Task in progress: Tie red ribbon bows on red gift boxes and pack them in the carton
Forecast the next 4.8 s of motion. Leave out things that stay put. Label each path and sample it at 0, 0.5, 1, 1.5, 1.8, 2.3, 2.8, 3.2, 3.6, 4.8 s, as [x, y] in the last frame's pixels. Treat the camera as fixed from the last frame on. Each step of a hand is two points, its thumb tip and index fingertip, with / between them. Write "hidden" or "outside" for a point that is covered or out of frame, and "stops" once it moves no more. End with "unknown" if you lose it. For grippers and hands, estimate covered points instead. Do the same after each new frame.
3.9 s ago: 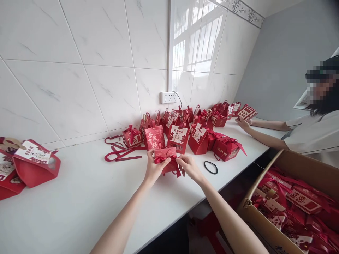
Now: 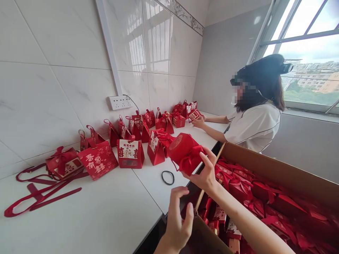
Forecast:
red gift box with bow and round gold emblem: [185, 152] [153, 158] [144, 187] [128, 189] [116, 194] [99, 181] [101, 181] [103, 184] [106, 189] [108, 174]
left hand: [188, 202]/[188, 192] [152, 170]/[140, 151] [138, 188]/[138, 174] [127, 184]/[129, 175] [108, 181]/[111, 182] [84, 178]/[85, 181] [90, 187]/[85, 188] [89, 179]/[86, 186] [92, 200]/[96, 172] [87, 170]/[98, 164]
right hand: [181, 164]/[199, 148] [153, 191]/[172, 153] [152, 196]/[153, 192] [139, 180]/[140, 182] [125, 179]/[123, 177] [111, 168]/[109, 167] [114, 170]/[118, 173] [108, 171]/[119, 172] [115, 184]/[115, 162] [122, 156]/[105, 174]

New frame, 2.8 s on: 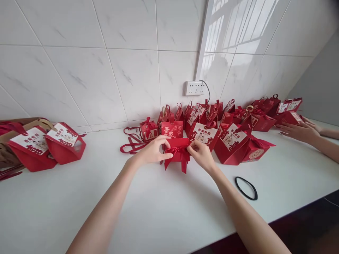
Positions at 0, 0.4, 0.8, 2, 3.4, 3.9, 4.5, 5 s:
red gift box with bow and round gold emblem: [176, 152] [178, 156] [179, 161] [186, 149] [197, 135] [193, 139] [187, 143] [181, 148]
left hand: [173, 153]/[168, 152] [172, 146]/[167, 151] [173, 165]/[173, 143] [183, 137]/[182, 136] [209, 171]/[205, 144] [219, 191]/[224, 172] [238, 236]/[242, 233] [176, 137]/[174, 134]
right hand: [188, 148]/[191, 152] [187, 146]/[194, 151] [192, 161]/[189, 140] [199, 137]/[181, 147] [210, 137]/[192, 136] unknown

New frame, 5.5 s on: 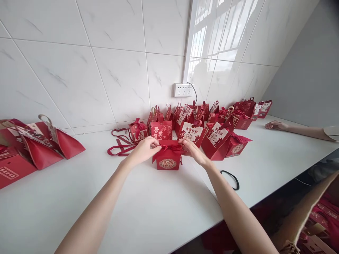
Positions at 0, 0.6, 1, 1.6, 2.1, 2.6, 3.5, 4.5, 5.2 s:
left hand: [162, 146]/[159, 149] [162, 148]/[159, 152] [161, 150]/[161, 152] [166, 150]/[163, 148] [167, 149]/[162, 153] [166, 148]/[161, 151] [166, 147]/[159, 153] [165, 147]/[157, 153] [162, 148]/[153, 153]
right hand: [183, 141]/[178, 144] [179, 153]/[185, 154] [179, 151]/[181, 150] [180, 148]/[183, 145] [183, 149]/[179, 146] [181, 153]/[181, 152] [176, 152]/[183, 155] [176, 148]/[182, 153] [176, 150]/[182, 151]

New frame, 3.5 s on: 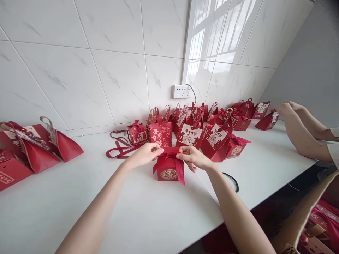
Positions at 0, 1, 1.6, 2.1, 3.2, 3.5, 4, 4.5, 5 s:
right hand: [175, 155]/[183, 158] [175, 151]/[181, 155] [176, 153]/[181, 154] [177, 152]/[181, 153] [181, 155]/[189, 154] [188, 147]/[189, 148] [157, 174]/[154, 167] [167, 173]/[161, 175] [172, 179]/[165, 184]

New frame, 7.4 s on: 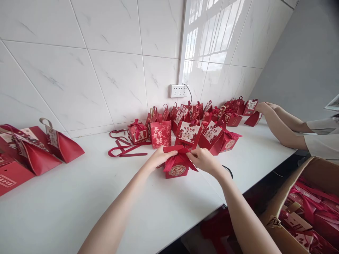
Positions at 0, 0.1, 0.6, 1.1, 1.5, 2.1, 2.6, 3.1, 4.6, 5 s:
red gift box with bow and round gold emblem: [176, 162] [176, 162] [175, 163] [175, 162] [175, 162] [176, 163] [207, 163] [322, 230] outside outside
left hand: [179, 151]/[174, 151] [179, 151]/[174, 151] [176, 149]/[169, 150] [169, 151]/[162, 155] [168, 151]/[166, 156] [161, 151]/[159, 158] [153, 153]/[153, 155] [171, 149]/[171, 154] [291, 238]/[301, 237] [285, 235]/[294, 236]
right hand: [187, 153]/[198, 162] [187, 153]/[197, 162] [184, 146]/[184, 155] [185, 147]/[187, 155] [189, 145]/[187, 156] [190, 166]/[187, 145] [216, 181]/[233, 143] outside outside unknown

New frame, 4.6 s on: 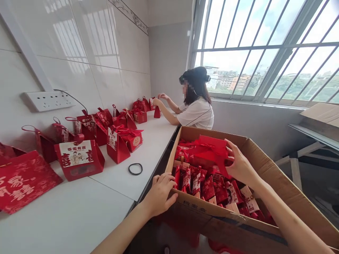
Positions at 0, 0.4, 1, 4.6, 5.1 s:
red gift box with bow and round gold emblem: [211, 153] [233, 144] [204, 148] hidden hidden
red illustrated gift box with gold loop handle: [251, 202] [251, 202] [251, 202] outside outside
left hand: [174, 192]/[178, 186] [173, 193]/[176, 189] [170, 192]/[176, 187] outside/[95, 220] outside
right hand: [215, 163]/[224, 139] [229, 148]/[246, 141] [208, 161]/[217, 135] outside outside

